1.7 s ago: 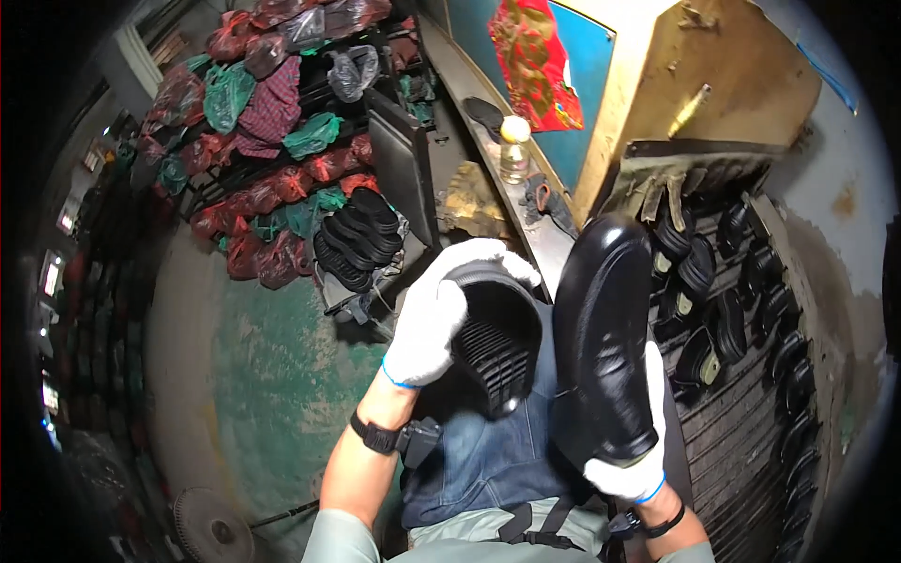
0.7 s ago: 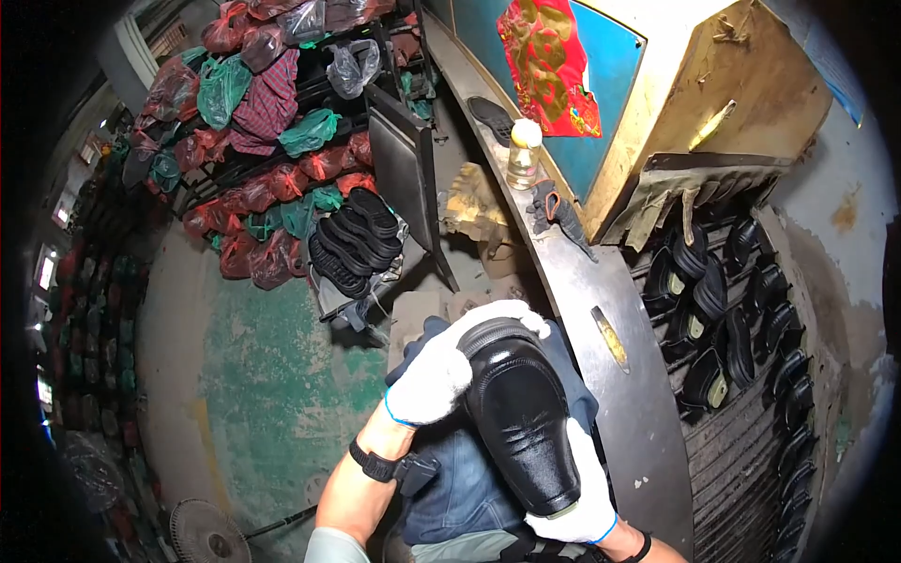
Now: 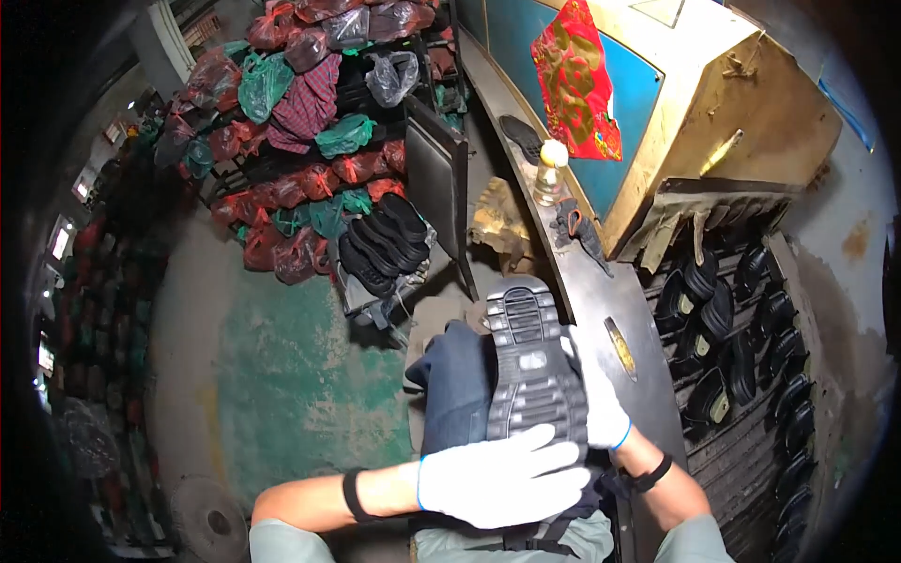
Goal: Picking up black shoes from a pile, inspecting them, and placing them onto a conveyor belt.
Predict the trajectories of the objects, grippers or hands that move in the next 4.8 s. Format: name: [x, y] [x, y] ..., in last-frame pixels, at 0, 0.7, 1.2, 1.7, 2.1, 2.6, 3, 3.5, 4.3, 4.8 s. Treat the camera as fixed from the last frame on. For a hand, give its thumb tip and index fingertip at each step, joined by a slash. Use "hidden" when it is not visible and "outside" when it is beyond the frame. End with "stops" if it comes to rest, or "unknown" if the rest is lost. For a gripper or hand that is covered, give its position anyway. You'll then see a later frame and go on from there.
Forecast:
black leather shoe: [542, 401] [527, 422] [510, 369] [517, 343] [519, 348] [528, 364] [601, 406] [566, 416] [546, 438] [765, 473]
black rubber sole: [532, 369] [547, 489] [545, 461] [542, 448] [534, 433] [528, 417] [534, 412] [521, 434] [508, 356] [736, 469]
left hand: [527, 508]/[566, 482] [529, 505]/[552, 490] [520, 483]/[528, 440] [514, 474]/[520, 427] [523, 457]/[505, 420] [533, 441]/[500, 400] [550, 497]/[587, 480] [500, 394]/[494, 372] [524, 392]/[510, 353] [731, 441]/[750, 415]
right hand: [554, 398]/[559, 344] [586, 530]/[554, 499] [569, 492]/[545, 450] [568, 457]/[557, 423] [552, 446]/[547, 406] [542, 442]/[551, 396] [599, 462]/[585, 413] [597, 414]/[564, 404] [539, 531]/[571, 440] [733, 511]/[761, 478]

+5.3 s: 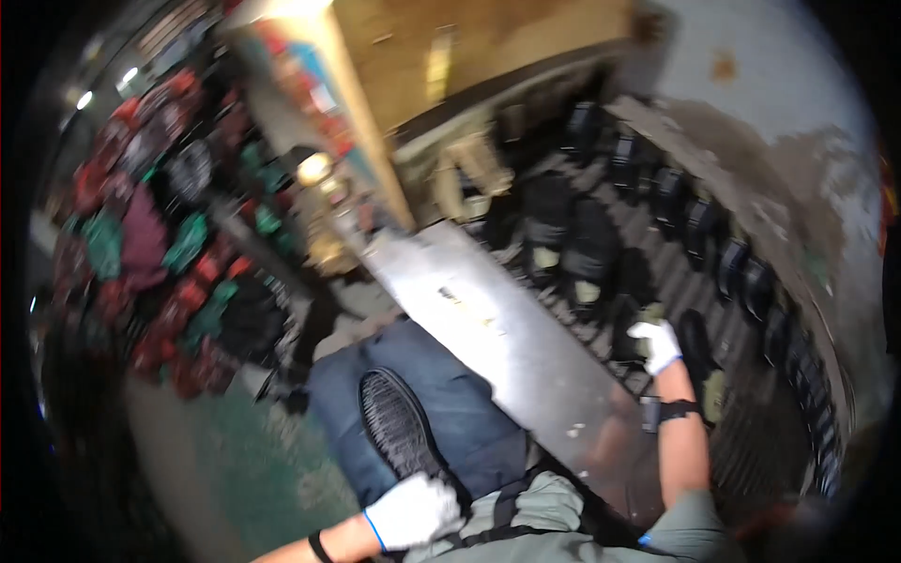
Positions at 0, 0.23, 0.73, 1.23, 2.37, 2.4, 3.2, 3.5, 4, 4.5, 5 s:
black leather shoe: [633, 321] [676, 334] [434, 391] [364, 454] [314, 423] [318, 428] [317, 433] [322, 411] [330, 392] [378, 435] [386, 444]
black rubber sole: [404, 429] [416, 448] [335, 436] [288, 384] [289, 408] [294, 408] [321, 483] [299, 446] [278, 389] [285, 438] [364, 440]
left hand: [454, 511]/[448, 502] [396, 405]/[364, 377] [287, 399]/[310, 350] [262, 412]/[309, 346] [359, 499]/[361, 446] [387, 519]/[400, 479] [440, 512]/[432, 485] [382, 486]/[366, 459] [373, 434]/[339, 408] [424, 534]/[427, 506] [361, 434]/[392, 413]
right hand: [636, 327]/[639, 319] [703, 356]/[671, 324] [488, 486]/[494, 375] [442, 526]/[423, 436] [390, 433]/[358, 373] [388, 426]/[359, 360] [437, 501]/[395, 493] [414, 490]/[388, 456] [404, 436]/[391, 382] [469, 464]/[435, 419] [424, 419]/[420, 377]

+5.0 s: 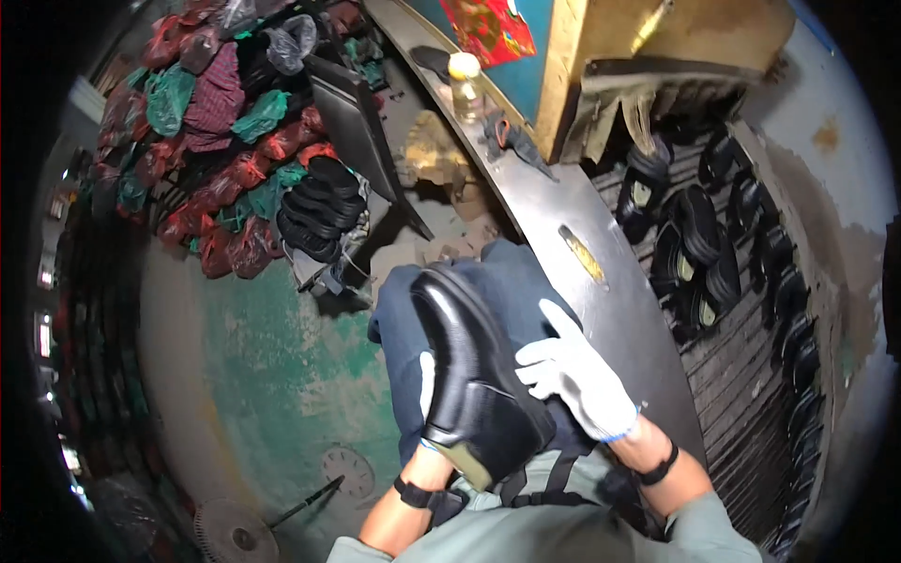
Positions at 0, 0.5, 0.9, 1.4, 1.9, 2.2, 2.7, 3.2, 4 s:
black leather shoe: [476, 380] [459, 387] [576, 348] [738, 387] [755, 393] stops
black rubber sole: [514, 373] [514, 363] [791, 316] [720, 392] [787, 399] stops
black leather shoe: [697, 312] [697, 312] [697, 312] [697, 312] [697, 312] [697, 312] [697, 312] [713, 334] [525, 363]
black rubber sole: [721, 274] [721, 274] [721, 274] [721, 274] [721, 274] [730, 285] [641, 323] [481, 375] [437, 318]
left hand: [438, 361]/[476, 346] [417, 359]/[467, 347] [507, 391]/[509, 336] [443, 477]/[406, 432] [427, 520]/[418, 519] [530, 541]/[508, 522] [557, 369]/[544, 301] [473, 319]/[465, 285] [378, 269]/[449, 228]
right hand: [541, 362]/[534, 316] [484, 362]/[471, 327] [554, 467]/[603, 349] [753, 395]/[761, 382] [583, 473]/[572, 456] [715, 324]/[736, 293] [585, 461]/[596, 429] [717, 339]/[719, 326] [518, 478]/[583, 353]

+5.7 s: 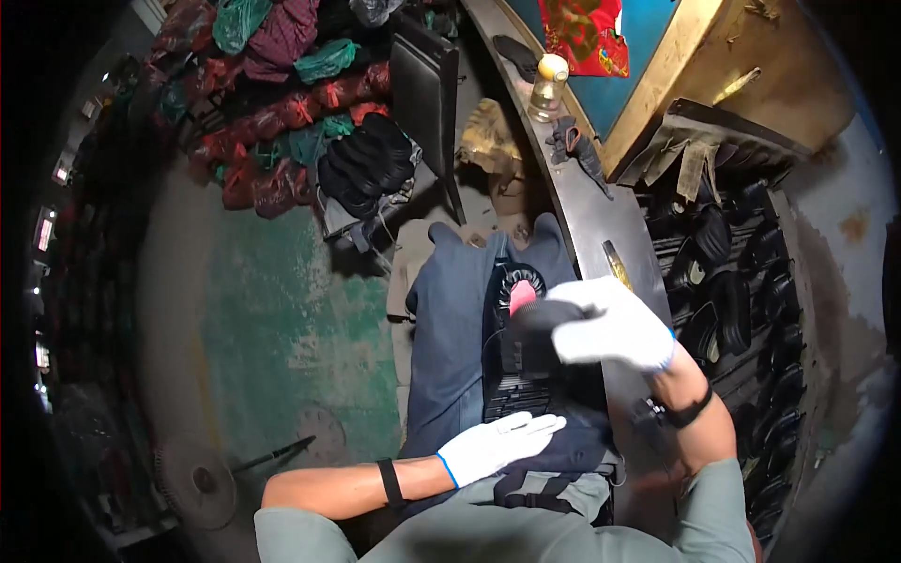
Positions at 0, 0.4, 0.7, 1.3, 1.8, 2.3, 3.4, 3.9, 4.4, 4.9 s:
black leather shoe: [518, 317] [518, 310] [519, 298] [519, 281] [561, 376] [505, 380] [726, 434] [731, 436] [741, 440] [741, 440]
black rubber sole: [528, 359] [533, 383] [539, 373] [522, 323] [508, 365] [516, 314] [709, 428] [714, 430] [723, 435] [723, 435]
black leather shoe: [700, 334] [700, 334] [700, 334] [700, 334] [700, 334] [700, 334] [700, 334] [748, 388] [621, 332] [592, 338]
black rubber sole: [732, 311] [732, 311] [732, 311] [732, 311] [732, 311] [732, 311] [730, 370] [496, 372] [502, 376] [501, 271]
left hand: [518, 451]/[546, 433] [514, 441]/[531, 402] [513, 391]/[514, 350] [556, 350]/[495, 296] [515, 436]/[530, 372] [471, 339]/[485, 319] [664, 444]/[675, 433] [488, 320]/[466, 270] [495, 346]/[507, 277] [464, 201]/[533, 180]
right hand: [552, 341]/[531, 323] [567, 436]/[536, 409] [555, 401]/[549, 352] [529, 365]/[550, 305] [598, 388]/[551, 371] [545, 373]/[571, 296] [719, 432]/[748, 420] [756, 417]/[739, 378] [603, 428]/[655, 342] [562, 458]/[633, 341]

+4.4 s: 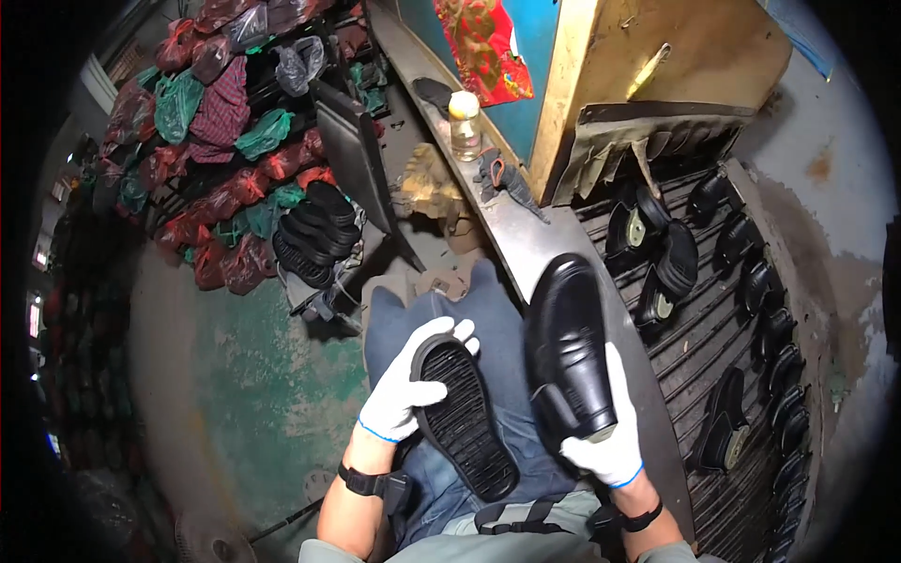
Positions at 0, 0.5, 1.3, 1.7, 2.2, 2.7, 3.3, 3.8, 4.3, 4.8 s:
black leather shoe: [570, 352] [528, 368] [485, 398] [472, 375] [472, 393] [471, 365] [459, 346] [456, 334] [509, 398] [448, 411]
black rubber sole: [462, 417] [432, 328] [446, 313] [428, 302] [477, 377] [481, 427] [483, 404] [472, 382] [456, 398] [492, 406]
left hand: [445, 393]/[448, 325] [367, 284]/[435, 241] [405, 341]/[472, 276] [405, 350]/[471, 254] [502, 484]/[513, 466] [511, 474]/[531, 452] [463, 427]/[448, 389] [484, 394]/[435, 359] [449, 461]/[438, 418] [429, 381]/[485, 384]
right hand: [565, 446]/[606, 353] [527, 482]/[574, 361] [507, 488]/[529, 390] [493, 466]/[512, 367] [505, 315]/[473, 303] [524, 486]/[489, 458] [494, 417]/[492, 375] [484, 413]/[487, 351] [558, 389]/[518, 389] [526, 381]/[516, 346]

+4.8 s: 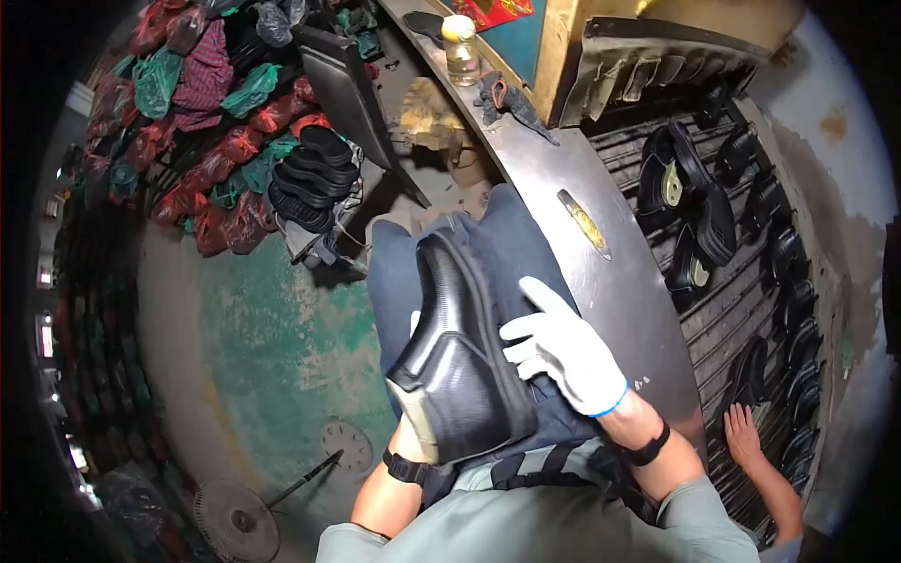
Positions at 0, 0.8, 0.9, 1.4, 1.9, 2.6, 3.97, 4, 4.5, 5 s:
black leather shoe: [450, 359] [455, 363] [466, 374] [742, 362] [742, 376] [742, 376] [742, 376] [742, 376] [742, 376] hidden
black rubber sole: [500, 352] [415, 309] [406, 322] [723, 346] [721, 371] [721, 371] [721, 371] [721, 371] [721, 371] hidden
black leather shoe: [690, 270] [690, 270] [690, 270] [690, 270] [695, 263] [644, 312] [477, 337] [477, 334] [483, 341] [494, 312]
black rubber sole: [715, 228] [715, 228] [715, 228] [715, 228] [487, 334] [477, 356] [438, 249] [435, 250] [484, 321] [522, 416]
left hand: [428, 327]/[491, 328] [463, 349]/[435, 288] [459, 316]/[454, 293] [720, 298]/[735, 254] [508, 444]/[505, 429] [434, 275]/[460, 238] [337, 277]/[474, 202] [323, 287]/[473, 201] [515, 440]/[532, 419] [526, 427]/[550, 398]
right hand: [535, 325]/[524, 284] [497, 457]/[486, 312] [504, 470]/[500, 342] [750, 409]/[759, 351] [678, 272]/[713, 257] [658, 385]/[648, 304] [492, 413]/[502, 330] [491, 407]/[497, 328] [527, 274]/[497, 221] [560, 477]/[528, 451]

